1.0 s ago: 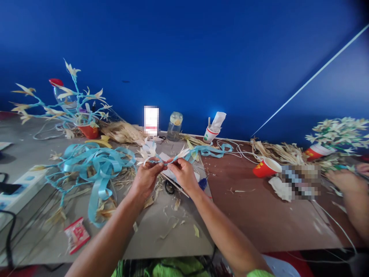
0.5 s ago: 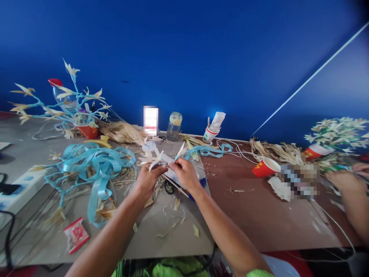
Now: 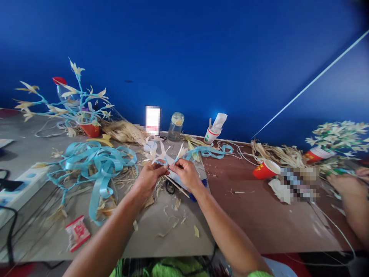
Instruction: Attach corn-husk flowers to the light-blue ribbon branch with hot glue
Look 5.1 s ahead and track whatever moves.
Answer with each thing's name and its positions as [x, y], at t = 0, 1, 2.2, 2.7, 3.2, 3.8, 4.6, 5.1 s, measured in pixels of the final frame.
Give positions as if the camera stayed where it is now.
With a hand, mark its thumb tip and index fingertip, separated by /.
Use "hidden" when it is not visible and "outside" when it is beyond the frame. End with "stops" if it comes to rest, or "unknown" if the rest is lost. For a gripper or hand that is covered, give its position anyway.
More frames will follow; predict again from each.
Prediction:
corn-husk flower sprig with light-blue wrapped stem: [166, 162] [167, 163] [165, 161] [167, 160] [166, 161] [164, 160] [163, 154] [166, 155]
left hand: [170, 167]/[166, 165] [172, 171]/[171, 169] [168, 165]/[163, 162] [168, 165]/[167, 161] [168, 165]/[170, 163] [170, 165]/[172, 165] [163, 159]/[161, 160] [166, 161]/[167, 160]
right hand: [170, 166]/[173, 170] [171, 166]/[176, 170] [171, 167]/[168, 173] [175, 165]/[170, 169] [172, 166]/[168, 170] [170, 167]/[170, 168] [165, 163]/[164, 166] [169, 162]/[170, 165]

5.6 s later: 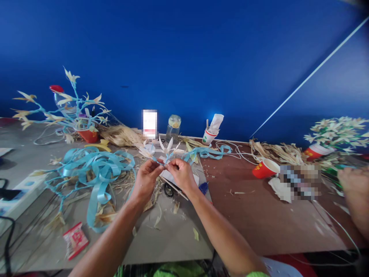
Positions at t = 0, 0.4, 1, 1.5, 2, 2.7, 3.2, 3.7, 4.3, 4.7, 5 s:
corn-husk flower sprig with light-blue wrapped stem: [163, 159] [162, 160] [162, 160] [159, 160] [165, 165] [179, 181] [171, 170] [152, 158] [160, 160] [162, 163] [164, 163]
trailing light-blue ribbon strip: [206, 152] [206, 152] [206, 152] [206, 152] [198, 155] [186, 160] [197, 154] [185, 163] [199, 156] stops
left hand: [164, 166]/[163, 162] [163, 166]/[161, 164] [165, 167]/[162, 166] [161, 167]/[160, 165] [161, 168]/[162, 167] [174, 181]/[176, 181] [168, 173]/[166, 175] [152, 160]/[148, 160] [159, 163]/[157, 163] [160, 165]/[157, 164] [163, 166]/[163, 163]
right hand: [166, 165]/[169, 170] [167, 167]/[168, 171] [166, 169]/[169, 171] [165, 172]/[167, 173] [170, 175]/[174, 176] [183, 153]/[184, 156] [166, 166]/[168, 168] [189, 147]/[187, 149] [161, 166]/[159, 164] [164, 167]/[164, 170] [166, 167]/[166, 170]

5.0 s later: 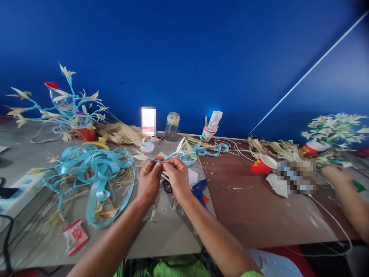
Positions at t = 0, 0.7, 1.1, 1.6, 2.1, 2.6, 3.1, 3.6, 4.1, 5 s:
left hand: [162, 162]/[161, 160] [160, 160]/[158, 160] [160, 160]/[157, 160] [159, 160]/[158, 160] [160, 159]/[159, 158] [157, 160]/[158, 157] [163, 162]/[166, 161] [158, 159]/[159, 158] [157, 158]/[158, 159] [149, 155]/[148, 148]
right hand: [165, 164]/[165, 167] [169, 165]/[166, 169] [168, 164]/[165, 168] [166, 164]/[165, 171] [170, 162]/[171, 169] [168, 163]/[169, 171] [172, 159]/[171, 166] [167, 162]/[167, 169] stops

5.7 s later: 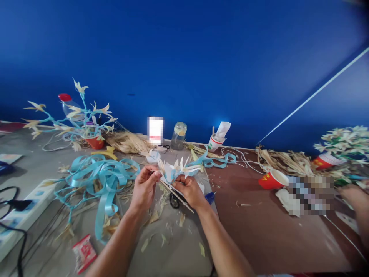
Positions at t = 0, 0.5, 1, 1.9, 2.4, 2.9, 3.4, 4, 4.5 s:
corn-husk flower sprig with light-blue wrapped stem: [170, 175] [171, 174] [174, 171] [174, 172] [169, 171] [172, 173] [161, 167] [157, 166] [161, 165]
thin wooden stick: [178, 197] [178, 197] [178, 197] [178, 197] [178, 197] [178, 197] [178, 197] [178, 197] [184, 205]
left hand: [159, 172]/[157, 172] [162, 182]/[164, 181] [166, 176]/[167, 172] [175, 183]/[173, 178] [168, 178]/[167, 177] [171, 179]/[169, 180] [158, 175]/[159, 174] [153, 173]/[153, 176] [154, 176]/[155, 179]
right hand: [172, 184]/[174, 188] [173, 184]/[178, 187] [175, 179]/[175, 181] [174, 182]/[175, 188] [170, 181]/[170, 185] [171, 183]/[165, 188] [191, 201]/[183, 193] [178, 199]/[174, 193] unknown

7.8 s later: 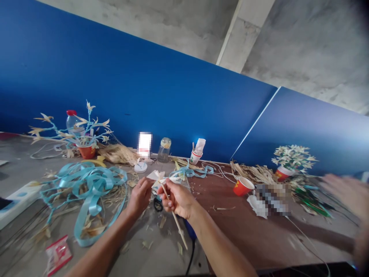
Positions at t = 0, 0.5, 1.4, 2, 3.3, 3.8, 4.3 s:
corn-husk flower sprig with light-blue wrapped stem: [159, 181] [160, 182] [162, 183] [164, 186] [169, 188] [172, 194] [174, 195]
thin wooden stick: [174, 213] [175, 200] [176, 215] [180, 181] [199, 170] [182, 179] [180, 182]
left hand: [148, 186]/[155, 183] [149, 185]/[156, 183] [149, 186]/[157, 184] [154, 187]/[158, 186] [156, 189]/[162, 190] [159, 192]/[164, 194] [160, 194]/[166, 195]
right hand: [164, 176]/[159, 192] [169, 183]/[167, 179] [164, 184]/[164, 193] [176, 176]/[181, 188] [186, 163]/[183, 176] [177, 179]/[174, 185] unknown

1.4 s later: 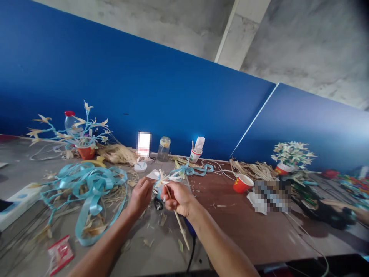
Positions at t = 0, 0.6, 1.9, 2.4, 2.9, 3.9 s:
corn-husk flower sprig with light-blue wrapped stem: [161, 182] [164, 185] [168, 187] [172, 192] stops
thin wooden stick: [176, 213] [179, 180] [198, 168] [181, 177] [180, 180] [177, 187]
left hand: [148, 186]/[156, 183] [154, 186]/[158, 185] [156, 189]/[161, 189] [159, 191]/[164, 193] stops
right hand: [164, 183]/[164, 191] [175, 175]/[181, 187] [185, 161]/[182, 175] [176, 178]/[174, 183] unknown

